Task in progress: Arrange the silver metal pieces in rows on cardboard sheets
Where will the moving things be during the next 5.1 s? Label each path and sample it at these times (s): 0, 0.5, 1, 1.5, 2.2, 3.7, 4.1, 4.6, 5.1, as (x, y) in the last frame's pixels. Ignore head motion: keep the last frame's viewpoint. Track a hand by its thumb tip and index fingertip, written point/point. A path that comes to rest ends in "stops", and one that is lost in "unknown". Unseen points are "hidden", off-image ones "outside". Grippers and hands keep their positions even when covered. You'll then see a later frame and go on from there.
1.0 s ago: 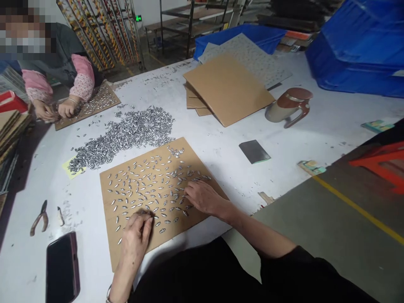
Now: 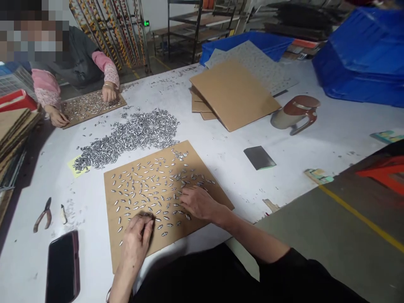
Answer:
right hand: (182, 202)/(184, 205) (185, 181)/(186, 184) (170, 194)/(170, 196) (168, 191)/(170, 194) (178, 171)/(178, 172) (174, 158)/(174, 161) (172, 157)/(173, 159) (170, 170)/(173, 172) unknown

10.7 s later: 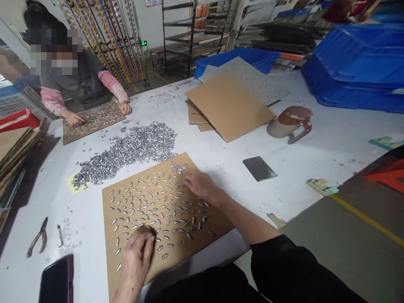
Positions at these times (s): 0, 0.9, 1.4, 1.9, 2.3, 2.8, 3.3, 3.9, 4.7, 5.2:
left hand: (152, 238)/(154, 237) (161, 175)/(163, 178) (166, 169)/(166, 171) (167, 164)/(171, 165) (165, 167)/(167, 168) (168, 160)/(168, 162) (163, 164)/(164, 165) (162, 165)/(165, 166) (170, 168)/(172, 170) (171, 162)/(173, 165)
right hand: (184, 181)/(185, 185) (180, 171)/(181, 173) (183, 175)/(183, 177) (179, 167)/(178, 168) (180, 169)/(178, 169) (180, 163)/(179, 163) (175, 163)/(176, 165) (181, 162)/(181, 164) (184, 170)/(184, 172) (181, 168)/(181, 168)

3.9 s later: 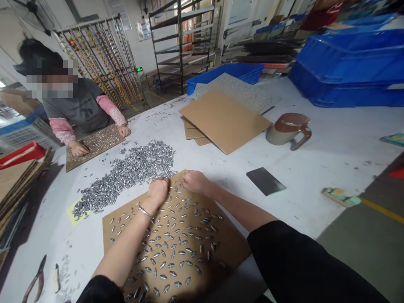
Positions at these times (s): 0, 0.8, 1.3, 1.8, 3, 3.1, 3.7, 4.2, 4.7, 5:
left hand: (164, 187)/(166, 187) (171, 189)/(174, 191) (172, 182)/(175, 185) (172, 181)/(176, 184) (171, 175)/(174, 177) (171, 174)/(173, 176) (177, 187)/(180, 190) (177, 185)/(181, 187) (159, 188)/(161, 190) (157, 191)/(158, 194)
right hand: (183, 181)/(183, 184) (187, 190)/(187, 192) (183, 188)/(183, 188) (184, 187)/(184, 186) (186, 183)/(186, 181) (186, 183)/(188, 181) (199, 194)/(197, 197) (187, 185)/(188, 185) (189, 185)/(188, 187) (183, 182)/(185, 184)

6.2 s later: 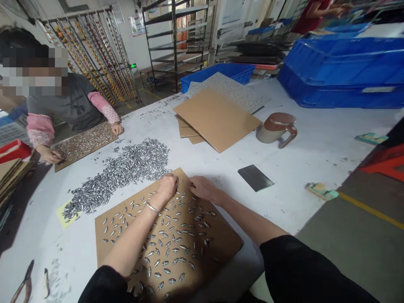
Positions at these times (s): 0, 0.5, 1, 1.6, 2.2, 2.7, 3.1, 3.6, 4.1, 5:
left hand: (174, 182)/(177, 185) (162, 184)/(165, 186) (168, 184)/(169, 187) (162, 186)/(164, 188) (175, 199)/(177, 202) (175, 197)/(177, 200) (160, 201)/(162, 204) (185, 209)/(186, 213) (180, 209)/(183, 213) (179, 205)/(181, 208)
right hand: (190, 185)/(190, 186) (182, 178)/(183, 181) (192, 181)/(191, 184) (178, 195)/(179, 199) (186, 208)/(188, 211) (201, 212)/(201, 214) (201, 214)/(201, 216) (215, 220)/(212, 223) (201, 210)/(202, 214) (202, 202)/(202, 204)

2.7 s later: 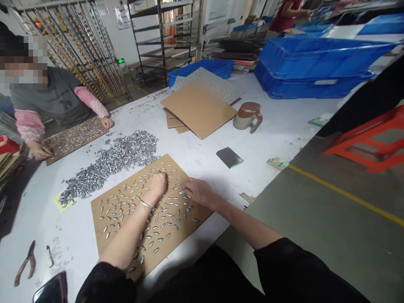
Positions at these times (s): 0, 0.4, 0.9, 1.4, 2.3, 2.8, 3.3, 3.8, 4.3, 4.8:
small silver metal piece: hidden hidden hidden hidden hidden (134, 218) (142, 238) (143, 240) (143, 239) (173, 225)
small silver metal piece: hidden hidden hidden hidden hidden (196, 185) (201, 194) hidden hidden hidden
left hand: (163, 179)/(164, 182) (149, 181)/(151, 185) (171, 187)/(173, 191) (167, 187)/(169, 191) (165, 183)/(167, 187) (133, 222)/(134, 223) (140, 250)/(141, 250) (144, 251)/(145, 249) (147, 251)/(149, 248) (173, 230)/(177, 232)
right hand: (185, 188)/(185, 191) (184, 190)/(185, 193) (196, 193)/(194, 197) (185, 187)/(186, 191) (186, 181)/(187, 184) (198, 183)/(197, 186) (204, 193)/(204, 195) (186, 202)/(188, 206) (182, 192)/(184, 195) (193, 208)/(194, 210)

